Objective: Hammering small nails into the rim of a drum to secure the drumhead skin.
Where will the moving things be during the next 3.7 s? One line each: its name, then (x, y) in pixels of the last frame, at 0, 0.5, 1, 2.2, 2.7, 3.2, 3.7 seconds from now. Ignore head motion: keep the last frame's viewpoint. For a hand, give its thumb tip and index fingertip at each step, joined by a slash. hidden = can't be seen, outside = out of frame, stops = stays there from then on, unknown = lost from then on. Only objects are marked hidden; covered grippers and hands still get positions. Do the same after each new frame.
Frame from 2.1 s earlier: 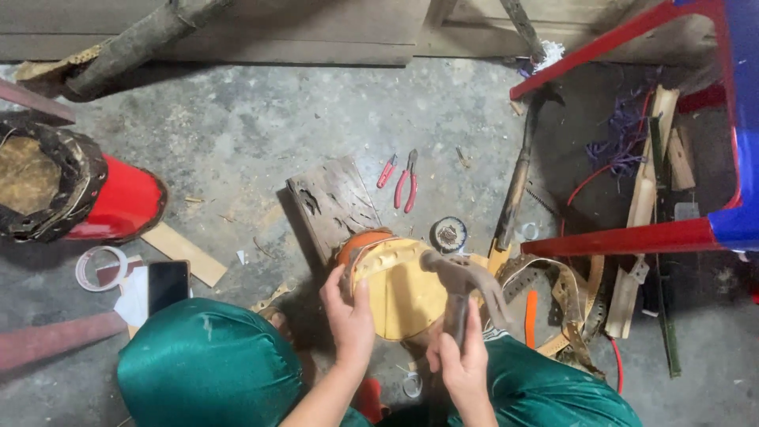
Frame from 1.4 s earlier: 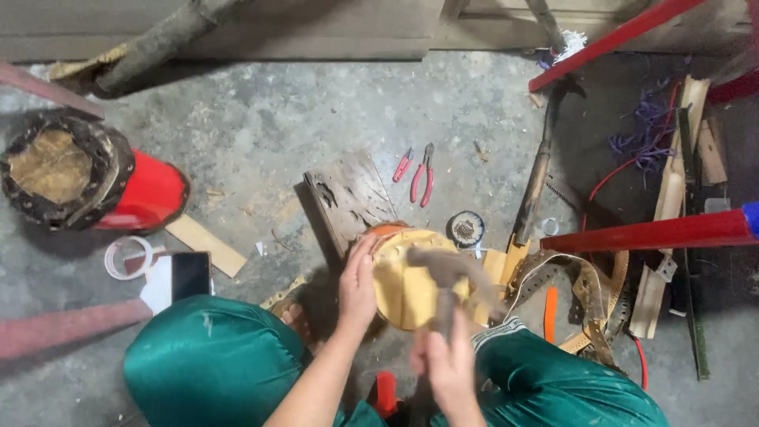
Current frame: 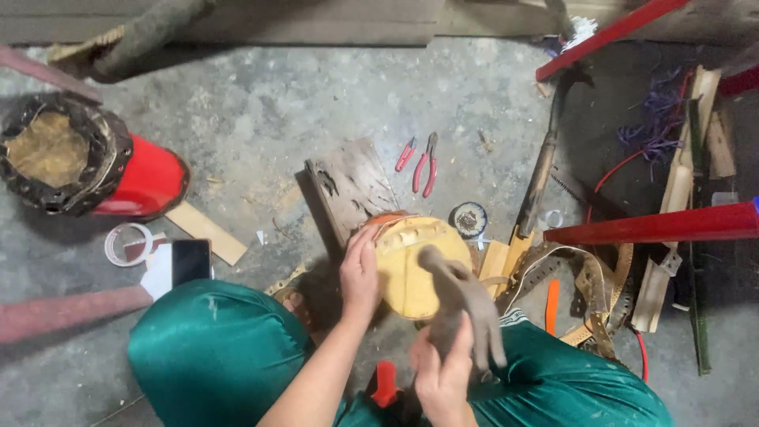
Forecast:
claw hammer: (454, 313) (408, 287) (416, 283) (429, 291) (460, 308) (407, 282) (422, 292)
right hand: (426, 349)/(462, 312) (395, 326)/(416, 282) (403, 325)/(423, 281) (412, 337)/(424, 310) (434, 344)/(449, 311) (402, 319)/(418, 273) (414, 335)/(432, 285)

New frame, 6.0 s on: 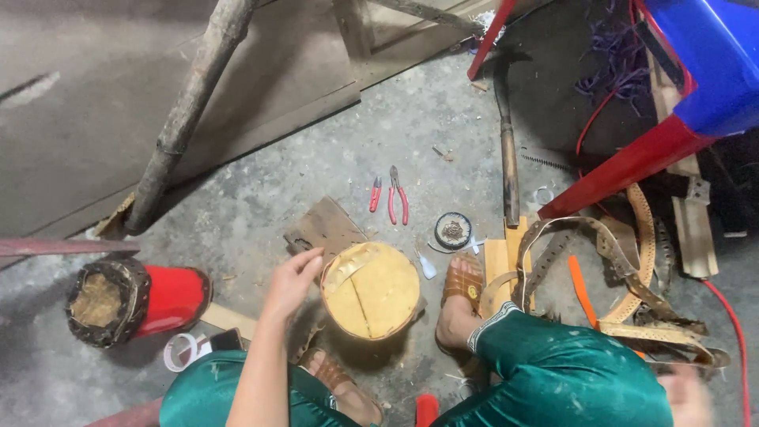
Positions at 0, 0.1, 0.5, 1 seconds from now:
orange drum with yellow skin head: (370, 292) (366, 289) (362, 280) (355, 285)

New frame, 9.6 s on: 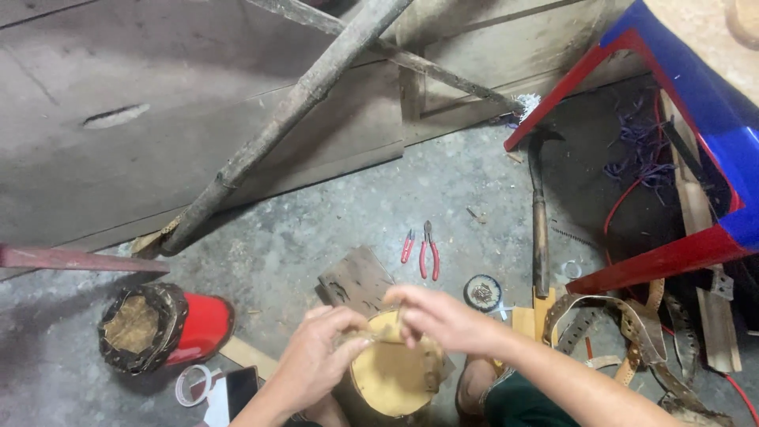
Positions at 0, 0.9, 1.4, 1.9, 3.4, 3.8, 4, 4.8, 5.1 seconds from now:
pale narrow hide strip: (382, 332) hidden hidden (417, 328) (447, 323) (455, 332) (453, 324) (349, 336) (388, 313)
metal scissors: hidden (554, 422) hidden hidden (451, 345) (458, 348) (458, 342) hidden hidden
right hand: (407, 311)/(387, 306) outside outside unknown

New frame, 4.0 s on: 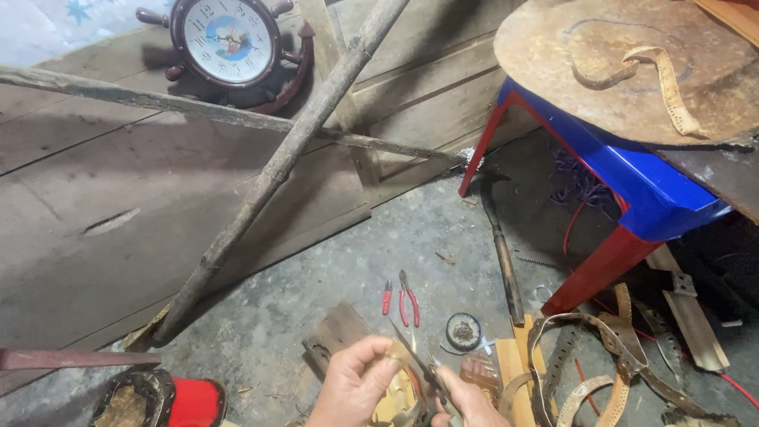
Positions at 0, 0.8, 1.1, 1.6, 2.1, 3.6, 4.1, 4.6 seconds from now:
pale narrow hide strip: (400, 350) (328, 380) (366, 356) (380, 346) stops
left hand: (393, 367)/(402, 361) (319, 384)/(328, 382) (358, 362)/(363, 350) (369, 357)/(374, 342) (363, 361)/(366, 357) (374, 346)/(362, 347) (382, 348)/(365, 345) (382, 347)/(371, 343)
right hand: (442, 411)/(427, 391) outside (675, 379)/(671, 347) (391, 344)/(393, 343) (401, 338)/(405, 340) stops

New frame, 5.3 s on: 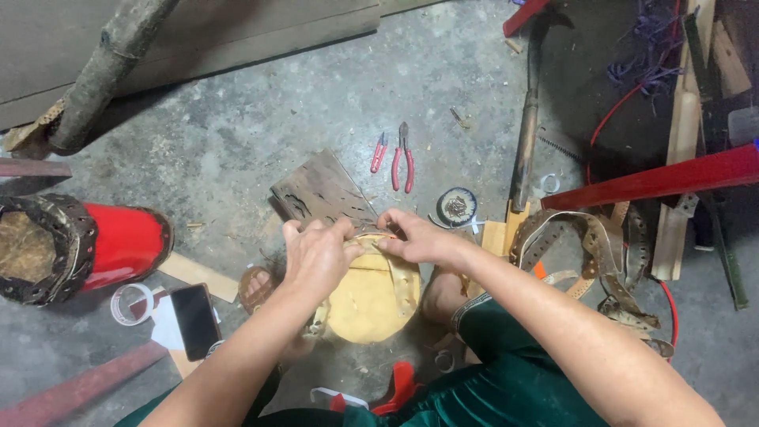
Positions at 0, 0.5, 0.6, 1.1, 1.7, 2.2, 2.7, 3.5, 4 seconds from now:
pale narrow hide strip: (368, 246) (369, 248) (369, 247) (367, 244) (370, 242) (375, 245) (360, 249) (348, 249) (345, 251)
left hand: (361, 251)/(349, 241) (364, 253)/(351, 242) (362, 250)/(350, 241) (361, 248)/(349, 240) (375, 243)/(347, 241) (373, 245)/(346, 247) (354, 256)/(340, 246) (329, 255)/(333, 261) (328, 260)/(322, 262)
right hand: (380, 245)/(380, 230) (384, 240)/(395, 244) (383, 237)/(392, 241) (378, 240)/(381, 226) (381, 238)/(378, 229) (399, 235)/(395, 221) (379, 245)/(380, 234) stops

